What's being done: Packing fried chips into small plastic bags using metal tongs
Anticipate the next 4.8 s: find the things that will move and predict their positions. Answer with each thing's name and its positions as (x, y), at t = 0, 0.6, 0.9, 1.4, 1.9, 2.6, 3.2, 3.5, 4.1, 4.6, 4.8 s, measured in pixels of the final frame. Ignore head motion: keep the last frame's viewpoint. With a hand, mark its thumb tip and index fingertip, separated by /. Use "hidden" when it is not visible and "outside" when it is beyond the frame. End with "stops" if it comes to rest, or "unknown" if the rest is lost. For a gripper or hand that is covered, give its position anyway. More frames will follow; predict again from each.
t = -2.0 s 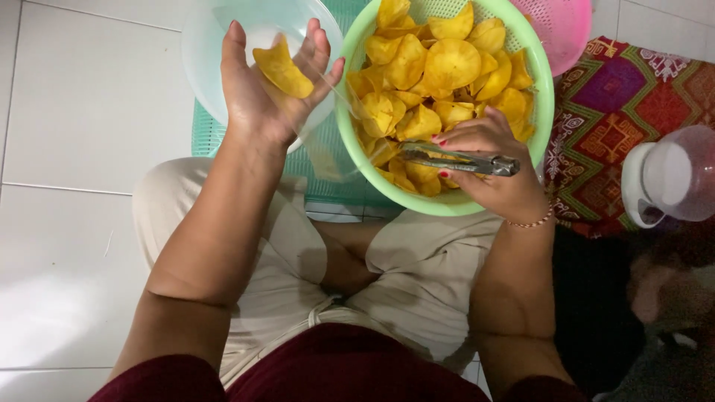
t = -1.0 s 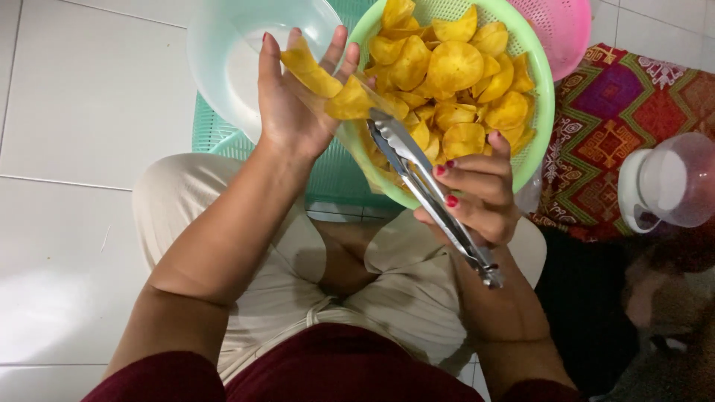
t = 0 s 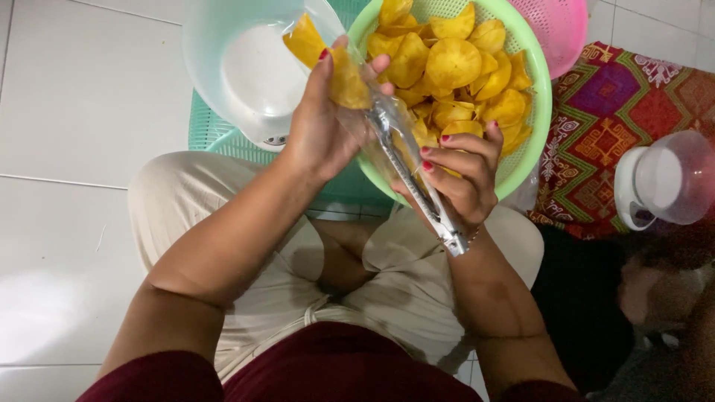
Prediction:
metal tongs: (413, 176) (406, 179) (400, 179) (410, 172) (455, 161) (472, 171) (567, 133) (557, 117) (542, 117) (476, 140) (456, 143)
small clear plastic bag with chips: (360, 100) (359, 100) (363, 109) (363, 105) (327, 85) (340, 101) (338, 92) (338, 99) stops
yellow fried chip: (349, 83) (345, 78) (353, 81) (344, 68) (301, 33) (300, 56) stops
left hand: (326, 59)/(347, 38) (317, 52)/(354, 43) (344, 72)/(395, 75) (323, 56)/(361, 49) (285, 26)/(312, 17) (241, 17)/outside (245, 18)/(311, 7) (253, 24)/(303, 9) (257, 25)/(298, 14) stops
right hand: (392, 171)/(430, 173) (387, 180)/(424, 180) (380, 172)/(410, 173) (383, 173)/(423, 168) (430, 169)/(479, 142) (457, 182)/(496, 163) (570, 174)/(616, 115) (551, 120)/(569, 98) (523, 112)/(546, 99) (446, 143)/(479, 120) (430, 145)/(447, 135)

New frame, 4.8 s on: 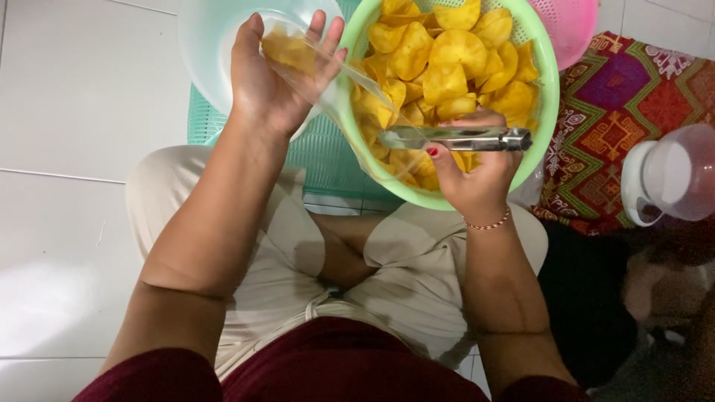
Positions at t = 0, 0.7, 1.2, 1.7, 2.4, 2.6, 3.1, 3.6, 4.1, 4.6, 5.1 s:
metal tongs: (456, 138) (549, 129) (517, 115) (524, 115) (460, 116) (442, 119) (458, 111) (450, 111) (449, 118) (455, 121) (469, 120)
small clear plastic bag with chips: (335, 95) (332, 94) (330, 90) (314, 91) (314, 94) (316, 95) (316, 97) (313, 100) stops
yellow fried chip: (295, 53) (290, 50) (280, 47) stops
left hand: (254, 22)/(300, 11) (249, 22)/(290, 9) (241, 21)/(279, 4) (241, 20)/outside (232, 20)/outside (236, 22)/(273, 3) (239, 23)/(271, 9) (241, 24)/(282, 1) (241, 25)/(285, 4) stops
right hand: (429, 141)/(447, 130) (541, 128)/(569, 113) (496, 119)/(534, 89) (500, 129)/(555, 84) (425, 128)/(468, 83) (407, 135)/(445, 87) (431, 118)/(470, 87) (426, 121)/(457, 90) (424, 124)/(448, 100) (431, 123)/(451, 104) (447, 122)/(467, 104)

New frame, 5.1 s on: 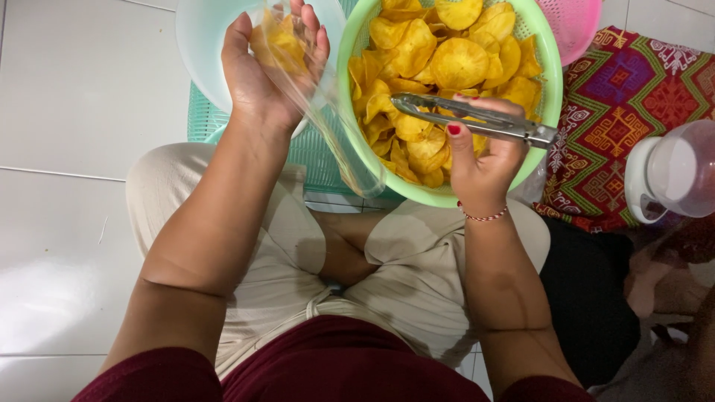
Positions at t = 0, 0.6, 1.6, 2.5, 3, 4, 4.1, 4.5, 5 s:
metal tongs: (474, 118) (518, 111) (492, 127) (470, 150) (524, 139) (523, 142) (513, 141) (508, 143) (506, 140)
small clear plastic bag with chips: (314, 99) (315, 99) (296, 138) (317, 124) (301, 102) (309, 108) (309, 110) (314, 127) (312, 130)
yellow fried chip: (281, 45) (282, 44) (256, 92) (274, 98) (261, 88) (265, 90) (267, 90) (274, 99) (271, 101)
yellow fried chip: hidden hidden hidden hidden (415, 110) (423, 139) (413, 138) stops
left hand: (244, 17)/outside (245, 15)/outside (201, 57)/(233, 33) (222, 77)/(250, 49) (205, 75)/(228, 43) (214, 80)/(234, 50) (215, 82)/(235, 51) (211, 88)/(246, 53) (208, 88)/(249, 50)
right hand: (451, 120)/(472, 101) (497, 112)/(530, 92) (473, 136)/(522, 107) (451, 156)/(481, 136) (529, 142)/(536, 130) (551, 152)/(546, 130) (537, 153)/(537, 131) (529, 153)/(530, 132) (529, 151)/(530, 129)

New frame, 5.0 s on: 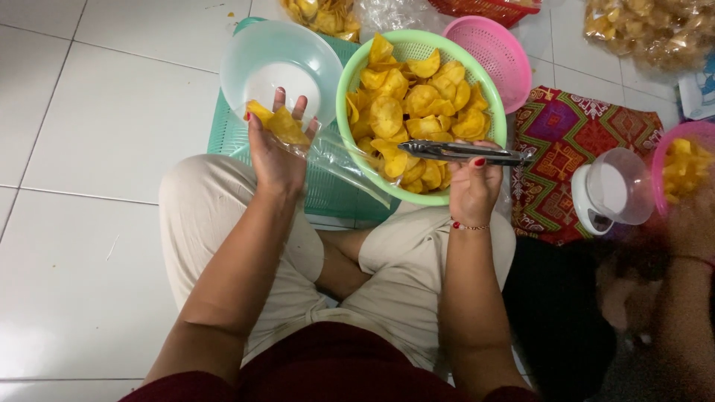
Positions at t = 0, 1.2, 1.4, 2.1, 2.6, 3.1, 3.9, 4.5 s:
metal tongs: (466, 152) (467, 152) (462, 152) (488, 144) (470, 142) (453, 144) (473, 148) (456, 145)
yellow fried chip: (392, 157) (393, 155) (388, 159) (419, 128) hidden hidden hidden hidden
left hand: (240, 114)/(272, 89) (239, 113)/(271, 90) (239, 114)/(271, 90) (241, 114)/(266, 92) (241, 113)/(263, 92) (241, 114)/(256, 93) stops
right hand: (483, 156)/(482, 143) (484, 155)/(483, 143) (480, 156)/(478, 144) (501, 145)/(501, 139) (456, 148)/(494, 131) (432, 151)/(472, 126) (459, 150)/(477, 139) (436, 151)/(470, 131)

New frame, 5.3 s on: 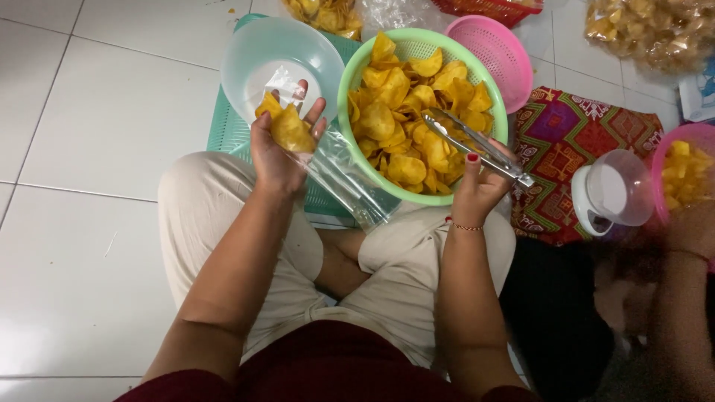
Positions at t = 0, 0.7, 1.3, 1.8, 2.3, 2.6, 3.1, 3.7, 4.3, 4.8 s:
metal tongs: (478, 147) (478, 143) (468, 149) (446, 148) (449, 151) (467, 150) (460, 156) (460, 156) (448, 164) (484, 143)
small clear plastic bag with chips: (318, 156) (322, 151) (305, 103) (333, 110) (333, 111) (327, 107) (319, 101) (320, 102) (334, 114) (329, 108)
yellow fried chip: (292, 131) (296, 120) (286, 95) (294, 92) (298, 94) (291, 91) (285, 87) (285, 88) (305, 94) (291, 91)
left hand: (262, 112)/(273, 91) (268, 97)/(288, 83) (265, 84)/(279, 67) (276, 86)/(292, 67) (283, 91)/(295, 73) (272, 86)/(287, 65) (263, 81)/(282, 59) (261, 80)/(285, 59) (282, 86)/(303, 67) (267, 86)/(285, 64)
right hand: (469, 152)/(491, 141) (467, 154)/(501, 133) (452, 156)/(483, 139) (433, 154)/(453, 139) (435, 161)/(465, 136) (456, 159)/(477, 142) (446, 178)/(488, 151) (448, 177)/(485, 146) (438, 174)/(460, 158) (487, 150)/(499, 138)

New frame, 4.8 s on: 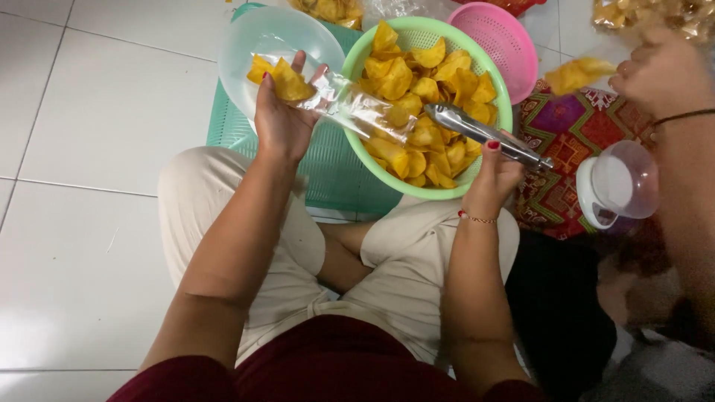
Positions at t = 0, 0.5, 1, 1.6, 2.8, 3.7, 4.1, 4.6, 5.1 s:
metal tongs: (487, 135) (493, 111) (489, 120) (525, 119) (443, 130) stops
yellow fried chip: (290, 84) (287, 82) (288, 83) (283, 83) (302, 86) (314, 88) stops
yellow fried chip: (404, 111) (409, 108) (408, 110) (447, 83) (358, 114) stops
left hand: (266, 78)/(284, 56) (261, 77)/(278, 56) (263, 78)/(281, 58) (260, 78)/(285, 57) (285, 81)/(305, 61) (307, 91)/(322, 64) (321, 94)/(347, 75) (334, 110)/(330, 77) (332, 108)/(328, 75)
right hand: (491, 142)/(502, 131) (496, 112)/(505, 104) (487, 120)/(495, 113) (539, 131)/(540, 119) (447, 137)/(451, 126) (449, 134)/(454, 123) (450, 135)/(454, 123) (447, 136)/(454, 121) (444, 136)/(450, 120)

